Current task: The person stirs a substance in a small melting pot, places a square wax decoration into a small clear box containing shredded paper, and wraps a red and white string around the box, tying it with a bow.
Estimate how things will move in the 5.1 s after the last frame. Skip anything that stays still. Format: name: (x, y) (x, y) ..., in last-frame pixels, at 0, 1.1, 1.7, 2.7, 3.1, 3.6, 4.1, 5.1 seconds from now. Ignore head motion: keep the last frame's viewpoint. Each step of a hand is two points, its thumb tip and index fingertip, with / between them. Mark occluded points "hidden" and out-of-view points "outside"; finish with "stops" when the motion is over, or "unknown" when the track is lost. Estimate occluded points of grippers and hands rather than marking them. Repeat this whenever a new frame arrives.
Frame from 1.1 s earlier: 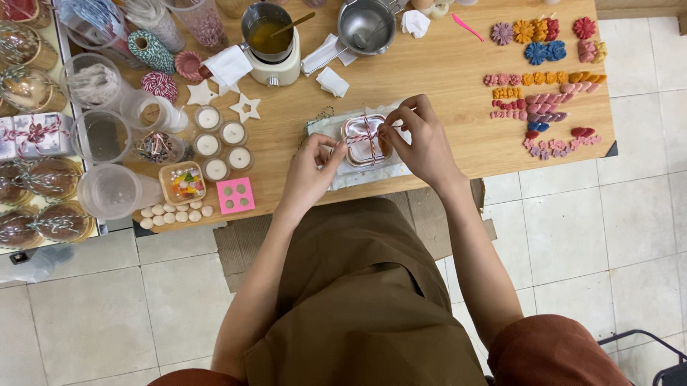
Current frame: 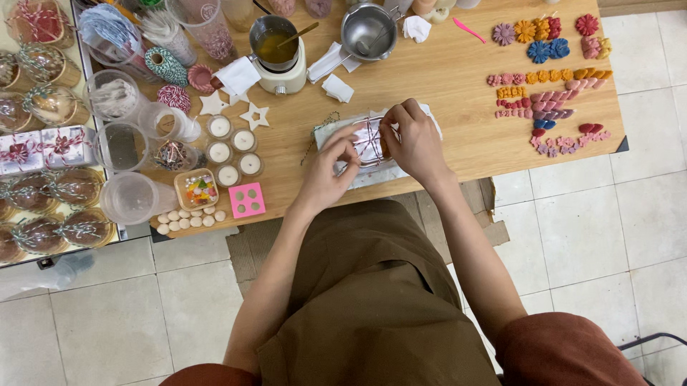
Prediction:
red and white string: (371, 139) (374, 131) (378, 137) (381, 142) (380, 143) (383, 144) (384, 146) (384, 139)
left hand: (358, 160)/(352, 161) (370, 133)/(365, 128) (382, 142)/(381, 134) (378, 139)/(383, 136) (379, 141)/(383, 139) (380, 141)/(379, 139) (382, 148)/(379, 146) (378, 144)/(376, 140)
right hand: (384, 127)/(390, 125) (386, 133)/(381, 123) (385, 130)/(387, 125) (393, 151)/(388, 130) (386, 139)/(382, 133) (396, 139)/(396, 136) (390, 152)/(398, 144) (400, 134)/(390, 124)

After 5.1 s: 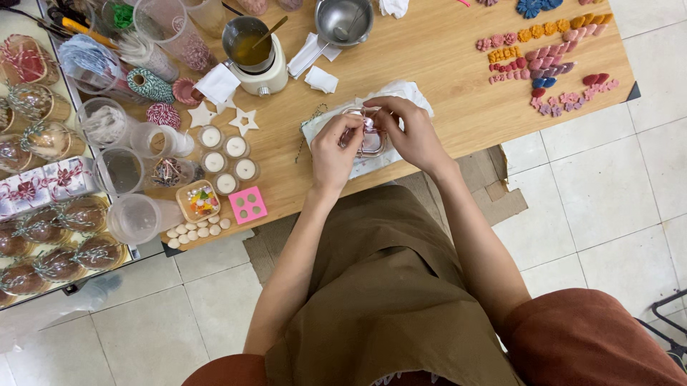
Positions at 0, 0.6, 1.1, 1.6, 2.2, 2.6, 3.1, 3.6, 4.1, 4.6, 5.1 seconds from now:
small clear square box: (364, 132) (364, 132) (364, 132) (364, 132) (364, 132) (364, 132) (364, 132) (362, 139) (363, 154) (238, 177) outside
red and white string: (366, 121) (368, 125) (365, 127) (364, 128) (364, 127) (363, 127) (365, 128) (364, 138) (366, 151) (243, 167) outside
left hand: (361, 128)/(359, 124) (362, 130)/(360, 125) (350, 135)/(344, 133) (349, 135)/(333, 123) (337, 141)/(332, 127) (336, 139)/(331, 138) (353, 173)/(346, 167) (351, 175)/(347, 109) (365, 187)/(350, 125) (267, 201)/(214, 154) outside
right hand: (381, 114)/(370, 104) (378, 123)/(383, 122) (390, 121)/(396, 122) (388, 120)/(390, 118) (390, 134)/(390, 113) (389, 134)/(389, 114) (390, 156)/(391, 127) (395, 177)/(394, 140) (386, 183)/(387, 143) (383, 175)/(377, 135) (366, 141)/(353, 129)

